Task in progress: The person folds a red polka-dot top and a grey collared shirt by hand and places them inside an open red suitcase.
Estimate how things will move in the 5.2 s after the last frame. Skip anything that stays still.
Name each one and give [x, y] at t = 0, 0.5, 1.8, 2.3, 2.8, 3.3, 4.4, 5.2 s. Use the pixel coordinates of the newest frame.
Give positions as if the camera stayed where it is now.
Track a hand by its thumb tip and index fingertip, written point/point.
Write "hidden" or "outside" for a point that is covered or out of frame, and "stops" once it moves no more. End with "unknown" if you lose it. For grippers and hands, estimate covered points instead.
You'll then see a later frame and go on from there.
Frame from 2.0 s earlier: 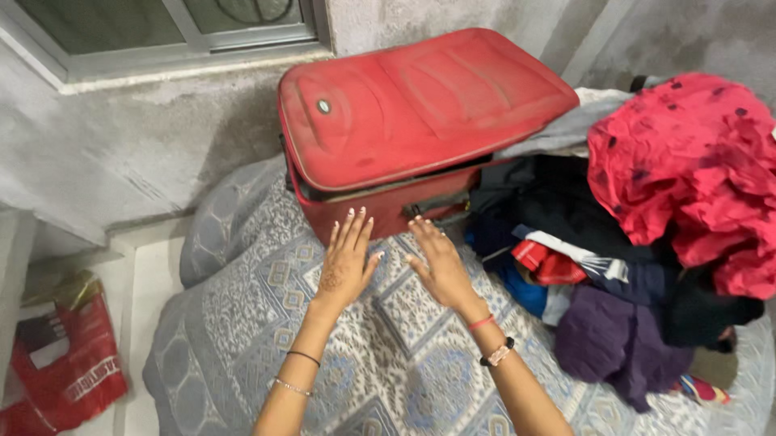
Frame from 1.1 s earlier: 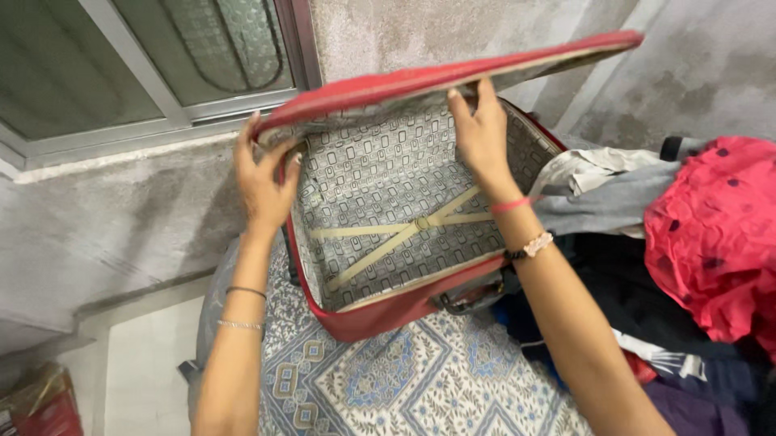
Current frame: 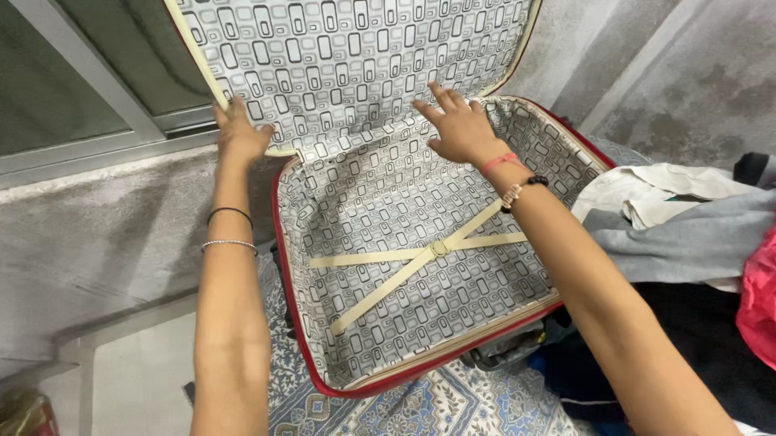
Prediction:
red suitcase: [412, 194] [443, 278] stops
red polka-dot top: [759, 297] [759, 297] [759, 297] [759, 297] [759, 297] [759, 297] outside outside
left hand: [277, 124]/[230, 82] [399, 312]/[398, 265] outside outside outside outside outside outside
right hand: [430, 145]/[415, 99] [454, 266]/[441, 219] outside outside outside outside outside outside

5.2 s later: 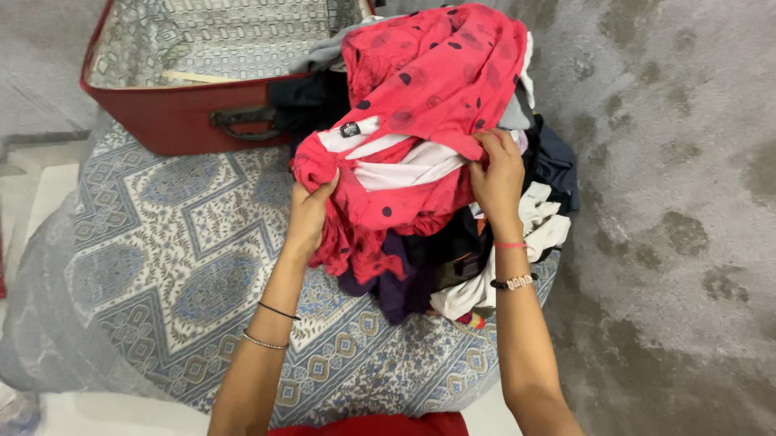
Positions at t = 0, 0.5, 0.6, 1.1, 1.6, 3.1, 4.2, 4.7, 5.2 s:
red polka-dot top: [406, 139] [397, 175] [387, 189] [276, 267] [248, 288] [262, 250] [267, 272] [206, 251] [196, 255]
left hand: [334, 174]/[333, 159] [353, 278]/[325, 224] [326, 283]/[306, 238] [218, 308]/[230, 273] [178, 294]/[187, 256] [206, 295]/[203, 281] [177, 339]/[163, 340] [85, 222]/[54, 194] [63, 208]/[58, 199]
right hand: [465, 157]/[473, 132] [333, 283]/[341, 254] [326, 298]/[326, 262] [296, 259]/[299, 214] [283, 275]/[272, 263] [204, 324]/[205, 308] [262, 246]/[253, 227] [244, 236]/[248, 210] [274, 223]/[259, 206]

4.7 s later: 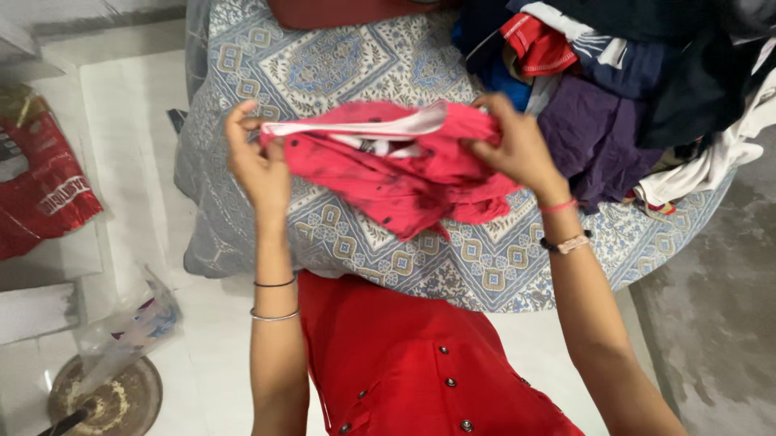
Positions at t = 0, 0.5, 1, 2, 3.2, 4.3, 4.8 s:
red polka-dot top: [388, 163] [373, 171] [390, 167] [414, 187] [409, 165] [442, 26] [615, 59]
left hand: [279, 139]/[252, 105] [252, 124]/[244, 113] [287, 145]/[285, 147] [393, 137]/[393, 144] [370, 139]/[371, 156] outside outside
right hand: [479, 138]/[483, 106] [507, 119]/[498, 98] [491, 111]/[480, 93] [397, 199]/[400, 135] [462, 148]/[453, 151] outside unknown

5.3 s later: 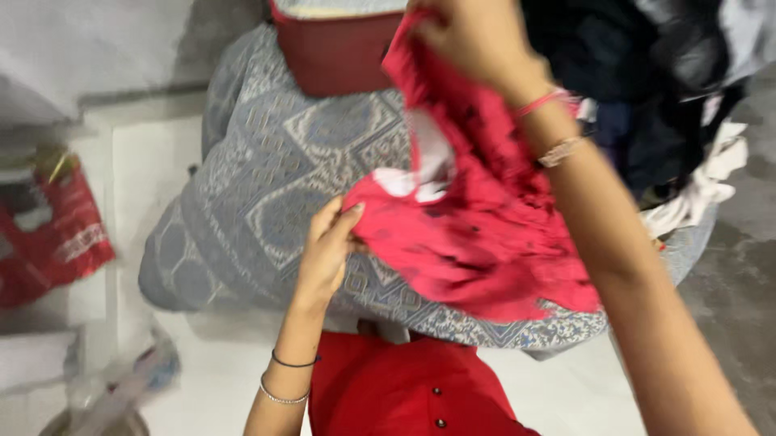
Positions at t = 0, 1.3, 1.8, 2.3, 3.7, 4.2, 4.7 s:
red polka-dot top: [479, 206] [422, 231] [413, 213] [416, 214] [423, 214] [415, 205] [412, 204]
left hand: [357, 207]/[367, 200] [326, 175]/[328, 154] [322, 145]/[310, 133] [321, 278]/[302, 275] [367, 300]/[352, 267] [351, 276]/[341, 269] [347, 279]/[340, 262]
right hand: [401, 55]/[399, 43] [416, 199]/[413, 171] [402, 138]/[403, 111] [413, 291]/[408, 273] [396, 256]/[399, 251] [406, 240]/[408, 215] [439, 240]/[439, 236]

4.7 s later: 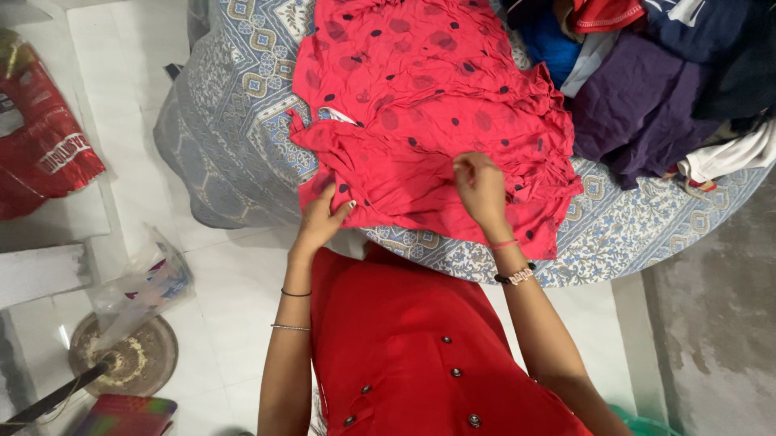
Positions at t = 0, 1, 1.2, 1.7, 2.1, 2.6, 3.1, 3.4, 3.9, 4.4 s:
red polka-dot top: [427, 121] [445, 120] [447, 117] [443, 118] [435, 104] [438, 100] [431, 108] [436, 126] [448, 122] [460, 113]
left hand: [351, 206]/[344, 187] [343, 179]/[336, 184] [348, 177]/[342, 165] [340, 227]/[365, 206] [333, 186]/[341, 176] [352, 205]/[366, 169] [345, 199]/[345, 174] [308, 215]/[318, 200] [369, 203]/[368, 176] [385, 140]/[396, 107]
right hand: [457, 165]/[457, 160] [463, 236]/[476, 213] [498, 216]/[496, 207] [501, 235]/[497, 215] [563, 205]/[557, 188] [501, 211]/[506, 177] [498, 200]/[500, 166] [495, 251]/[499, 241] [390, 216]/[378, 186] [531, 173]/[532, 154]

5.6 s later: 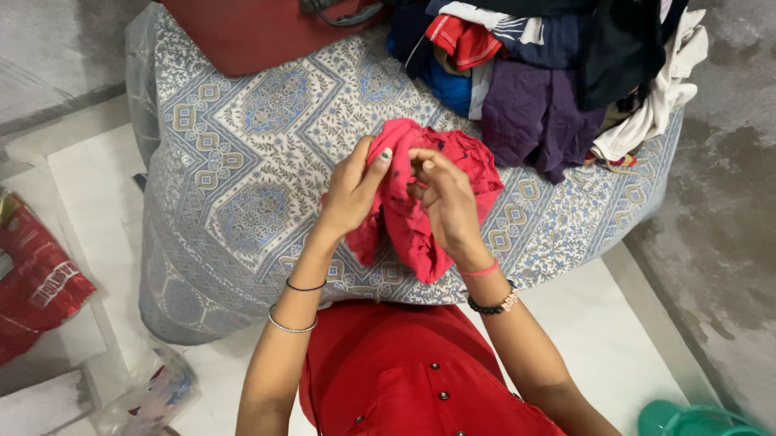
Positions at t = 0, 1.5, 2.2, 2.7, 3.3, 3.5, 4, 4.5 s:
red polka-dot top: [418, 194] [408, 119] [362, 103] [345, 9] [361, 190] [367, 192] [389, 178] [398, 172]
left hand: [386, 156]/[381, 150] [373, 142]/[340, 114] [240, 57]/[227, 50] unknown
right hand: [423, 168]/[413, 155] [392, 10]/outside outside outside [440, 284]/[428, 271] [419, 283]/[421, 267] [410, 268]/[408, 253] [416, 297]/[417, 254]

